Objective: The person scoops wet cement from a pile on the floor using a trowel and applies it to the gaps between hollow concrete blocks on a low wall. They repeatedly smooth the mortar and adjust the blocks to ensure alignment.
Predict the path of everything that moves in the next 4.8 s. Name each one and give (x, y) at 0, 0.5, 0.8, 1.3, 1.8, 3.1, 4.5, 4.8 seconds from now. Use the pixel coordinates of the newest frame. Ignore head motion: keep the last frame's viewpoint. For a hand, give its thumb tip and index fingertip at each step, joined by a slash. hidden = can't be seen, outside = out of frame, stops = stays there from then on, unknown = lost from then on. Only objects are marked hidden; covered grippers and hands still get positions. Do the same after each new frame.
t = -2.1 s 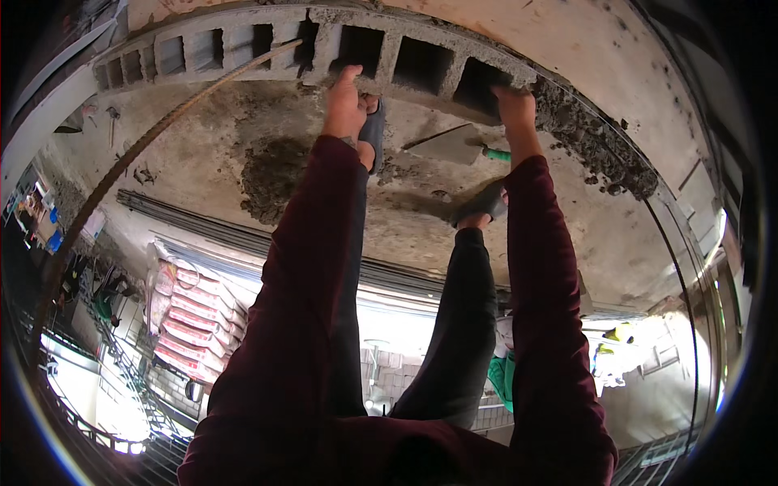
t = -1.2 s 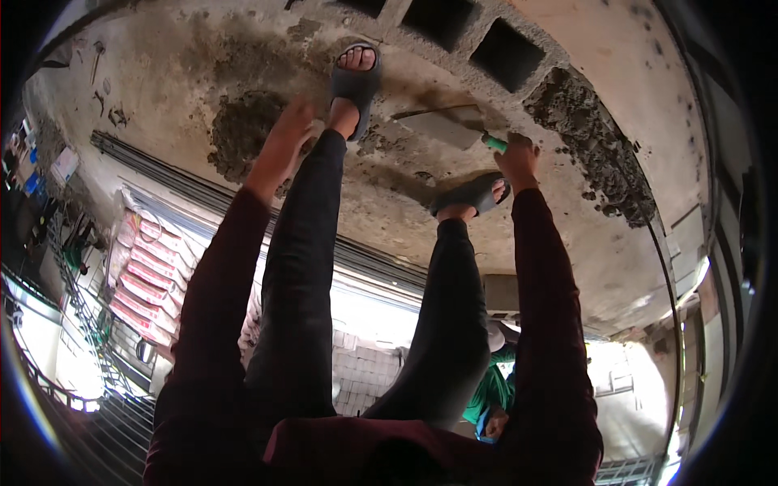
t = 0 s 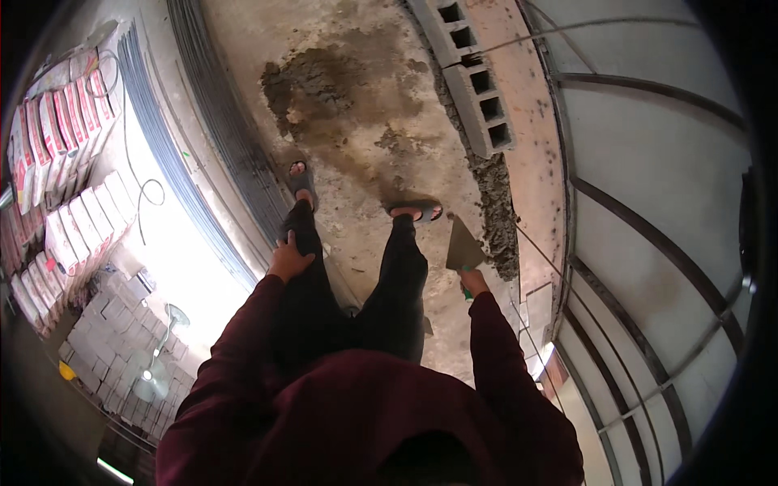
trowel with green handle: (463, 249) (337, 187) (335, 170) (335, 164) (242, 168) (292, 149) (344, 111) (324, 118)
left hand: (312, 257)/(288, 232) (275, 246)/(267, 232) (259, 208)/(246, 186) (216, 181)/(221, 160) (163, 161)/(173, 140) (198, 149)/(205, 130) (231, 133)/(251, 128) (226, 145)/(246, 144)
right hand: (458, 270)/(460, 279) (343, 217)/(351, 225) (337, 197)/(339, 209) (316, 187)/(309, 194) (215, 178)/(211, 185) (265, 176)/(271, 180) (318, 121)/(324, 127) (300, 138)/(308, 142)

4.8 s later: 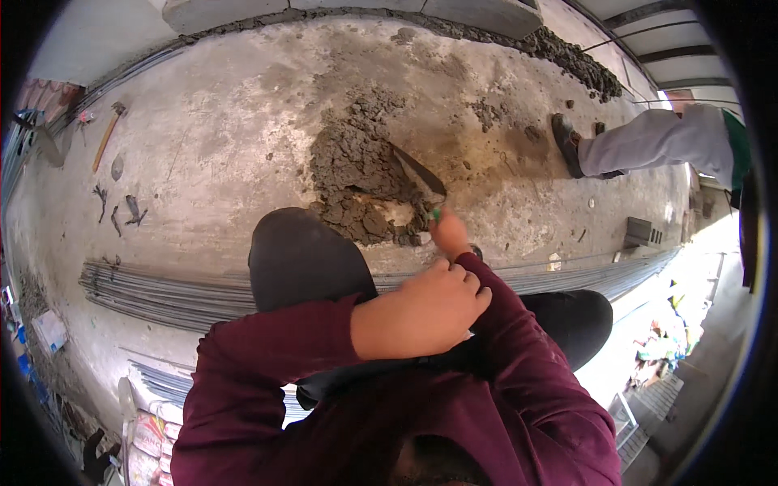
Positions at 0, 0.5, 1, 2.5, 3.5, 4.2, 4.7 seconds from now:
trowel with green handle: (423, 176) (507, 149) (395, 149) (409, 250) hidden (361, 211) (383, 221)
left hand: (462, 334)/(484, 293) (437, 314)/(452, 270) (448, 307)/(464, 261) (445, 351)/(439, 336) (487, 277)/(479, 266) (465, 326)/(458, 312) (466, 337)/(463, 316)
right hand: (434, 222)/(442, 214) (486, 178)/(492, 182) (405, 191)/(412, 185) (446, 249)/(453, 235) (383, 200)/(393, 207) (398, 208)/(406, 198) (413, 223)/(426, 212)

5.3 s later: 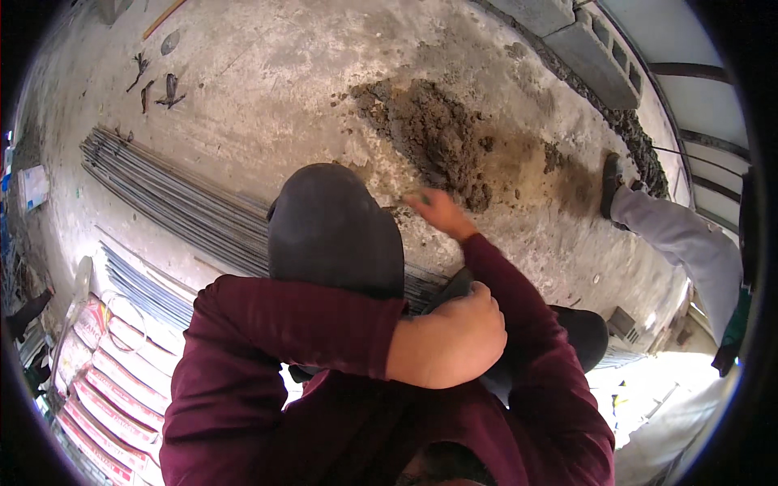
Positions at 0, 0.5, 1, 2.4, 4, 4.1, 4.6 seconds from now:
trowel with green handle: (383, 194) (417, 154) (515, 201) (481, 90) (472, 150) (474, 159) (472, 167)
left hand: (476, 347)/(480, 326) (464, 331)/(467, 317) (479, 334)/(481, 321) (472, 335)/(474, 325) (491, 453)/(489, 442) (491, 453)/(489, 442) (499, 461)/(497, 446)
right hand: (409, 198)/(414, 200) (422, 190)/(422, 203) (493, 232)/(488, 245) (480, 131)/(464, 153) (478, 171)/(475, 194) (480, 184)/(478, 204) (469, 212)/(471, 216)

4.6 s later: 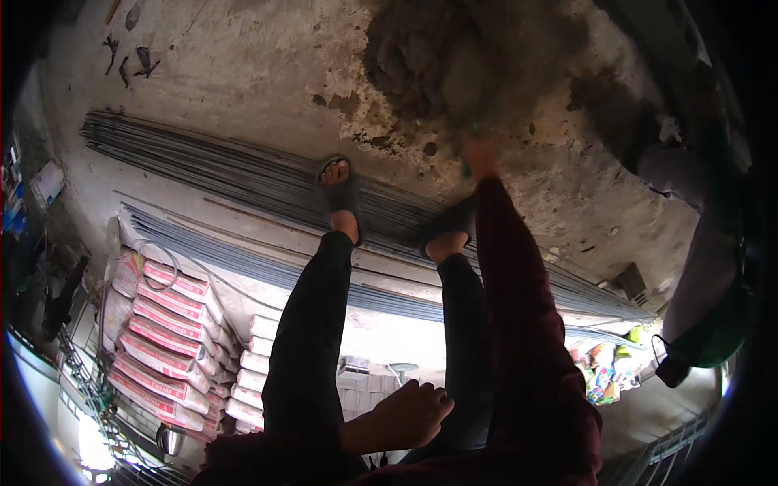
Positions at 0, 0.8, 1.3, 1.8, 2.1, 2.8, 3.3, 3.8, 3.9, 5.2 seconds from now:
trowel with green handle: (467, 87) (526, 214) (582, 343) (596, 365) (631, 364) (689, 300) (704, 268) (706, 205) (704, 188) (696, 173)
left hand: (439, 420)/(441, 405) (371, 362)/(369, 342) (452, 389)/(455, 348) (618, 357)/(593, 345) (646, 349)/(637, 330) (614, 380)/(608, 373) (628, 347)/(625, 339) (684, 201)/(679, 197) (693, 138)/(688, 135) (686, 111)/(684, 102)
right hand: (462, 138)/(467, 140) (510, 276)/(506, 278) (548, 377)/(545, 381) (573, 377)/(569, 374) (627, 357)/(622, 351) (676, 320)/(673, 323) (698, 290)/(695, 292) (709, 227)/(706, 225) (708, 208)/(706, 207) (699, 189)/(695, 191)

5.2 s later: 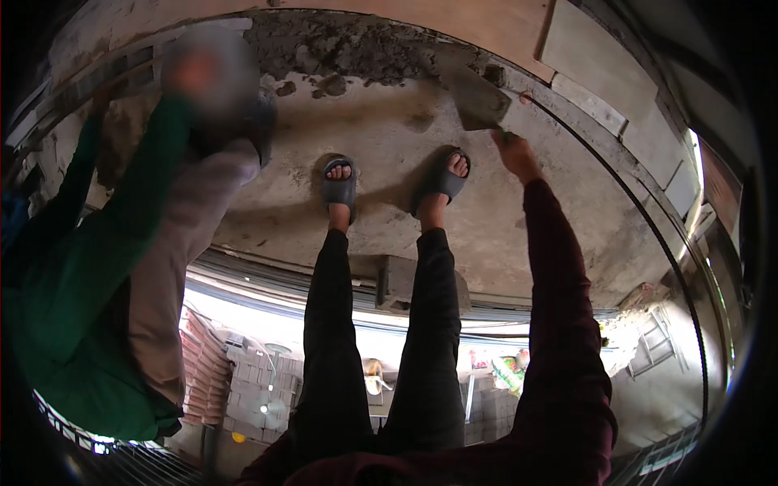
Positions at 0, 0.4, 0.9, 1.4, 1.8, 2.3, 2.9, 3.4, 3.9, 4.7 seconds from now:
trowel with green handle: (479, 101) (492, 115) (468, 111) (420, 94) (356, 81) (407, 186) (474, 208) (314, 360) (200, 390) (147, 358)
left hand: (211, 67)/(220, 52) (208, 70)/(217, 56) (214, 62)/(218, 51) (226, 64)/(225, 58) (228, 73)/(227, 65) (293, 301)/(291, 292) (374, 390)/(375, 384) (332, 362)/(335, 356) (309, 379)/(312, 373) (270, 369)/(272, 362)
right hand: (494, 132)/(499, 139) (509, 145)/(506, 167) (476, 133)/(465, 151) (434, 120)/(421, 138) (375, 98)/(373, 122) (423, 203)/(426, 232) (491, 223)/(523, 252) (352, 393)/(401, 387) (204, 406)/(209, 394) (155, 367)/(155, 361)

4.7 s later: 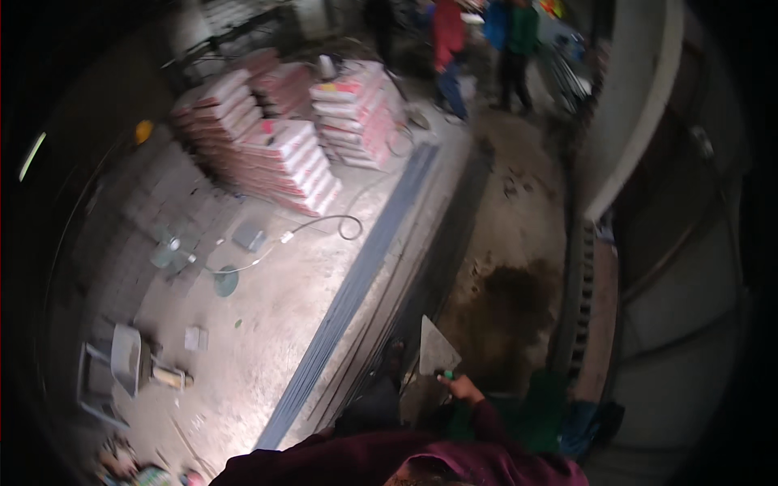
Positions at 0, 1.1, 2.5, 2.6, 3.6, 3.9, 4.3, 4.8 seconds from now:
trowel with green handle: (436, 351) (504, 313) (499, 315) (494, 315) (457, 296) (472, 303) (459, 319) (467, 325)
left hand: (341, 431)/(339, 425) (383, 296)/(381, 295) (484, 299)/(482, 304) (484, 300)/(482, 304) (461, 311)/(460, 316) (462, 308)/(460, 310) stops
right hand: (439, 378)/(449, 392) (494, 327)/(488, 337) (494, 314)/(496, 320) (485, 315)/(487, 322) (457, 305)/(458, 311) (466, 308)/(467, 317) (457, 332)/(459, 339) (465, 335)/(470, 339)

